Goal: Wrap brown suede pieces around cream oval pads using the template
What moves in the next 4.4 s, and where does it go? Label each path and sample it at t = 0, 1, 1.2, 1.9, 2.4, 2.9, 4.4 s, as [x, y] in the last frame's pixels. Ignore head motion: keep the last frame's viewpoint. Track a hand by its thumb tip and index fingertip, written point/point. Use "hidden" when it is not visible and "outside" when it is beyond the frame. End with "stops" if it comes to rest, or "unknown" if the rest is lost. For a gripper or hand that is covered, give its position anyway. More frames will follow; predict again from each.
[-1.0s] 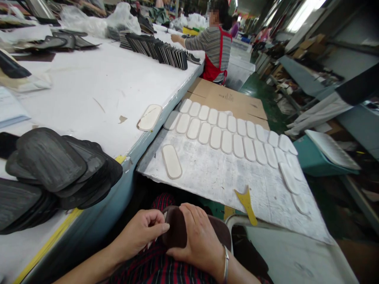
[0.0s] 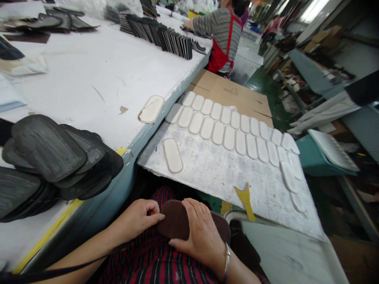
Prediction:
right hand: [173, 244]/[181, 203] [171, 249]/[180, 203] [165, 248]/[176, 202] [166, 246]/[173, 203] [172, 250]/[179, 202] [236, 228]/[233, 222] [230, 247]/[235, 233]

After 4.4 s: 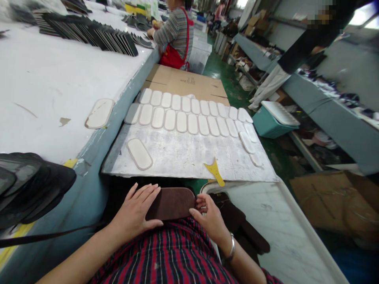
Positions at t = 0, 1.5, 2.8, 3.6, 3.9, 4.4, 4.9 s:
left hand: [160, 222]/[161, 190] [184, 214]/[180, 187] [183, 211]/[181, 189] [186, 217]/[182, 187] [185, 218]/[182, 188] [184, 198]/[180, 189] [182, 197]/[185, 190]
right hand: [192, 210]/[197, 198] [202, 201]/[200, 205] [184, 202]/[189, 207] [193, 198]/[197, 203] [193, 198]/[197, 204] [193, 197]/[197, 203] [193, 202]/[198, 202]

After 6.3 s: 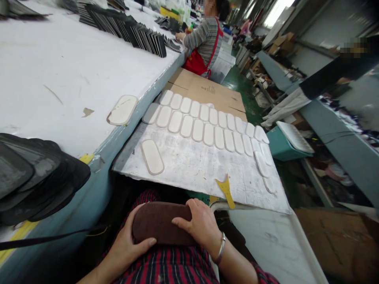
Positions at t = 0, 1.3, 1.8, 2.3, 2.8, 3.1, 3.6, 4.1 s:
left hand: [152, 234]/[142, 205] [137, 223]/[144, 205] [135, 225]/[147, 207] [128, 219]/[145, 206] [138, 223]/[146, 206] [140, 228]/[146, 206] [136, 232]/[146, 206] [135, 220]/[139, 210]
right hand: [174, 220]/[186, 210] [144, 259]/[150, 212] [158, 268]/[153, 231] [150, 273]/[136, 242] [155, 243]/[150, 217] [150, 229]/[142, 210] [167, 256]/[152, 241] [187, 242]/[195, 209]

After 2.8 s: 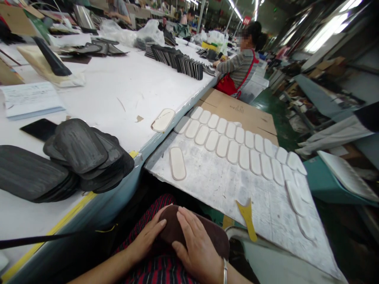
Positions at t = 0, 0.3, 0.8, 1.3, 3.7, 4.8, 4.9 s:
brown suede-covered oval pad: [192, 232] [192, 229] [192, 231] [190, 232] outside outside outside
right hand: [177, 243]/[176, 216] [173, 228]/[169, 208] [186, 261]/[175, 240] [204, 256]/[217, 222] outside/[306, 259] unknown

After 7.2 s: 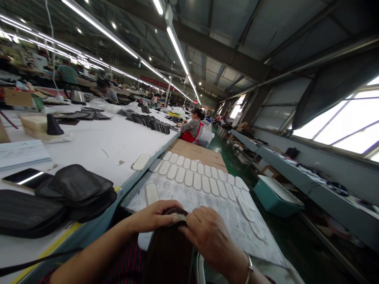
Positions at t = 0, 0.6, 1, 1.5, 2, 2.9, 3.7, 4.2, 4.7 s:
brown suede-covered oval pad: [171, 251] [168, 249] [165, 246] [163, 240] [168, 237] [172, 242] [167, 242] [178, 244] [186, 240]
left hand: [179, 220]/[186, 215] [178, 216]/[188, 215] [165, 234]/[181, 208] [167, 218]/[176, 206] [168, 217]/[178, 203] [178, 207]/[182, 205] [175, 203]/[179, 203] [187, 206]/[187, 202] [182, 217]/[171, 219]
right hand: [182, 231]/[188, 233] [177, 251]/[189, 258] [180, 217]/[185, 226] [177, 215]/[185, 221] [178, 217]/[188, 219] [183, 210]/[184, 217] [177, 222]/[187, 235] [184, 219]/[193, 227] [202, 214]/[203, 227]

